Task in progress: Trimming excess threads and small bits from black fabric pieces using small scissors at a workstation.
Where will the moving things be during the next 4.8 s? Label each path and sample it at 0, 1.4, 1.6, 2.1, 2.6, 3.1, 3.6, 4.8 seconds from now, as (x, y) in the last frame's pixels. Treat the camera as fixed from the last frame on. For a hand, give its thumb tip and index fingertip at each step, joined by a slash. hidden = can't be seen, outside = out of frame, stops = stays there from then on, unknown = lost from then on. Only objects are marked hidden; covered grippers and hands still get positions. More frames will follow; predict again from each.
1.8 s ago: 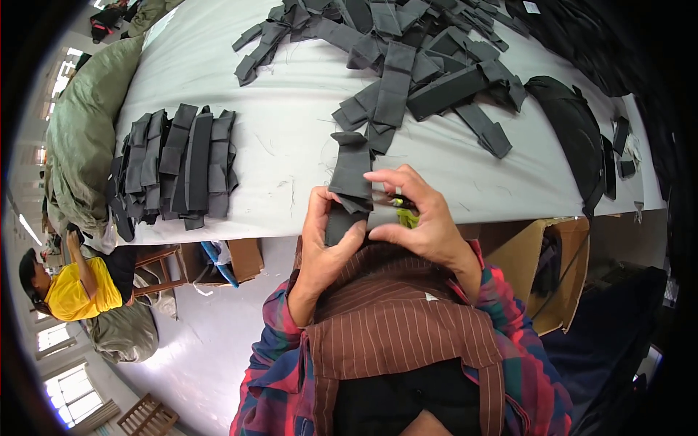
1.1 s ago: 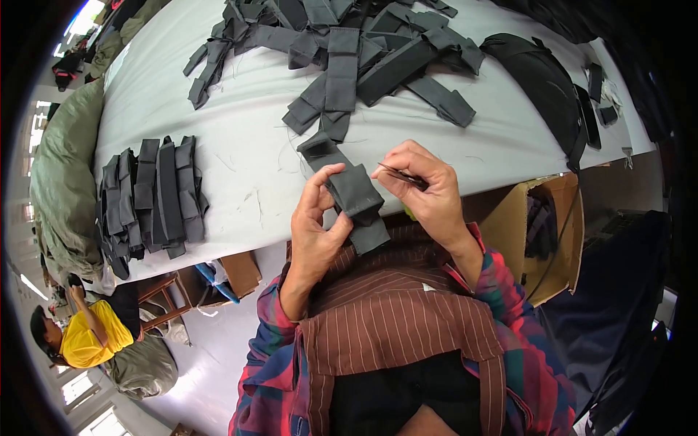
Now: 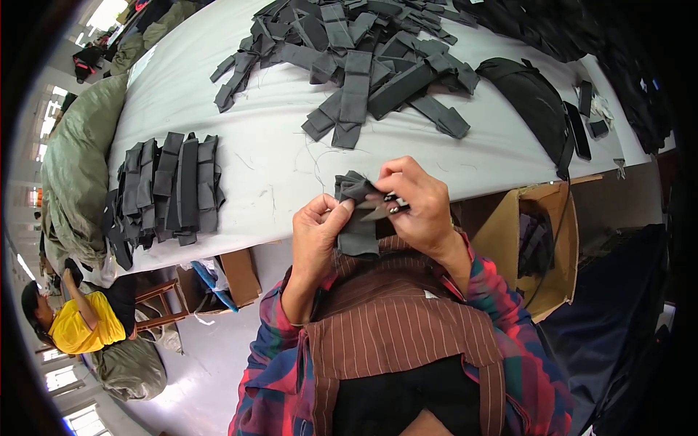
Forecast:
black sewn fabric strap piece: (357, 210) (340, 246) (335, 242) (340, 221) (332, 214) (336, 206) (323, 190) (322, 184)
small thread snips with green ribbon: (387, 205) (344, 232) (370, 226) (379, 193) (367, 239) (377, 205) (369, 202) (366, 207)
left hand: (345, 203)/(341, 213) (325, 215)/(329, 238) (317, 216)/(317, 244) (337, 227)/(344, 225) (315, 199)/(325, 203) (332, 210)/(330, 196) (331, 216)/(319, 204) (333, 210)/(318, 207)
right hand: (381, 200)/(376, 187) (355, 220)/(339, 217) (349, 227)/(351, 229) (346, 204)/(348, 201) (360, 224)/(340, 221) (361, 209)/(350, 192) (363, 213)/(357, 195) (361, 211)/(361, 204)

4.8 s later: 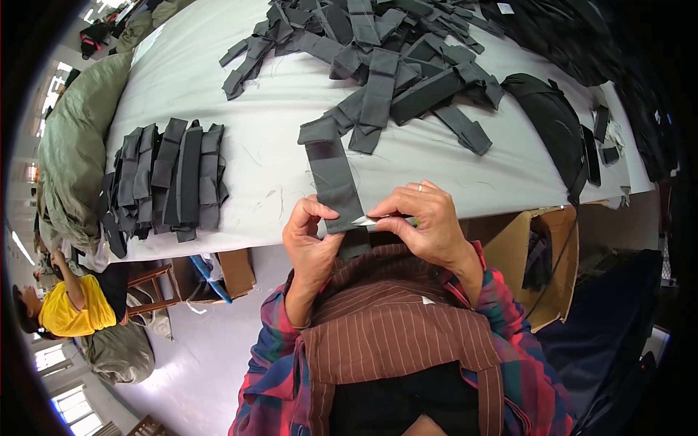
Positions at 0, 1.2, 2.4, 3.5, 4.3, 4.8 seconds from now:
right hand: (378, 225)/(379, 217) (369, 227)/(363, 211) (373, 226)/(378, 215) (377, 225)/(384, 213) (378, 227)/(377, 214) (386, 230)/(358, 226)

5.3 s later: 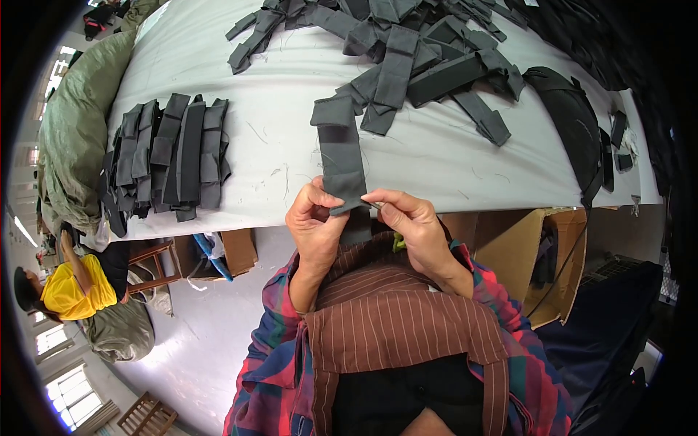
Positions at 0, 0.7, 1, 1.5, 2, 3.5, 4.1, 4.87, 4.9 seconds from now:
black sewn fabric strap piece: (344, 174) (341, 176) (344, 176) (352, 178) (348, 175) (367, 174) (345, 167) stops
small thread snips with green ribbon: (377, 205) (382, 209) (394, 184) (379, 227) (393, 186) (364, 253) (392, 180) (396, 169) (397, 173)
left hand: (350, 207)/(333, 208) (346, 203)/(329, 208) (348, 204)/(337, 208) (342, 192)/(342, 182) (350, 200)/(347, 183) (370, 216)/(369, 196) (355, 203)/(344, 170) (363, 209)/(360, 180) (361, 208)/(358, 179)
right hand: (376, 213)/(362, 200) (376, 217)/(379, 206) (384, 191)/(385, 177) (380, 221)/(363, 218) (384, 197)/(386, 179) (362, 254)/(352, 249) (377, 183)/(378, 164) stops

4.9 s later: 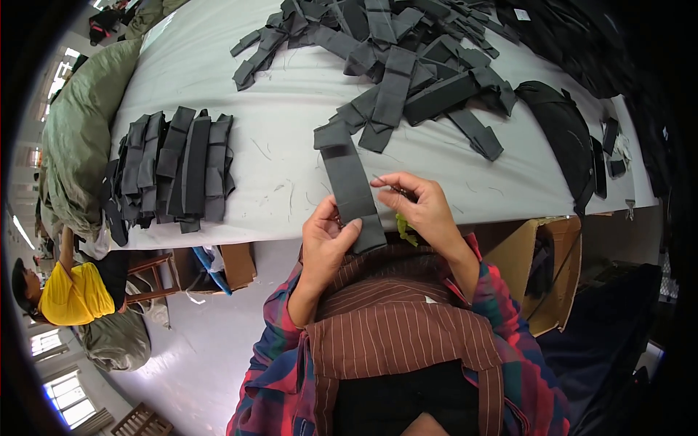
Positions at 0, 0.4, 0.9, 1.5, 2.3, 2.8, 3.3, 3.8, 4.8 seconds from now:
black sewn fabric strap piece: (350, 185) (341, 184) (346, 186) (354, 183) (374, 196) (362, 191) (372, 196) stops
small thread snips with green ribbon: (396, 189) (415, 190) (435, 199) (392, 190) (401, 180) (404, 185) (467, 188) (410, 216) (397, 217)
left hand: (361, 222)/(358, 194) (337, 225)/(343, 194) (339, 231)/(345, 197) (352, 231)/(352, 192) (361, 199)/(348, 161) (368, 199)/(357, 176) (377, 210)/(366, 192) (380, 212)/(371, 193) (374, 211)/(367, 189)
right hand: (377, 198)/(376, 185) (394, 204)/(395, 199) (407, 206)/(411, 211) (368, 187)/(376, 156) (374, 198)/(380, 158) (388, 195)/(395, 165) (461, 190)/(458, 173) (412, 220)/(411, 211) (399, 221)/(400, 213)

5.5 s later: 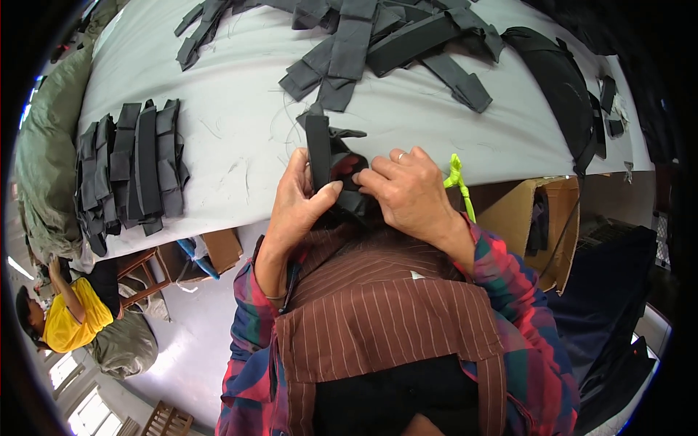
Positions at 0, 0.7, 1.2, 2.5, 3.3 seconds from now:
black sewn fabric strap piece: (333, 169) (241, 171) (236, 182) (192, 211) (98, 184)
small thread snips with green ribbon: (373, 182) (377, 178) (320, 211) (295, 258) (351, 148)
left hand: (337, 185)/(330, 161) (239, 185)/(242, 160) (235, 186)/(235, 163) (170, 218)/(182, 188) (110, 169)/(98, 165)
right hand: (371, 186)/(371, 184) (378, 185)/(367, 175) (308, 231)/(310, 205) (285, 276)/(302, 273) (327, 150)/(320, 170)

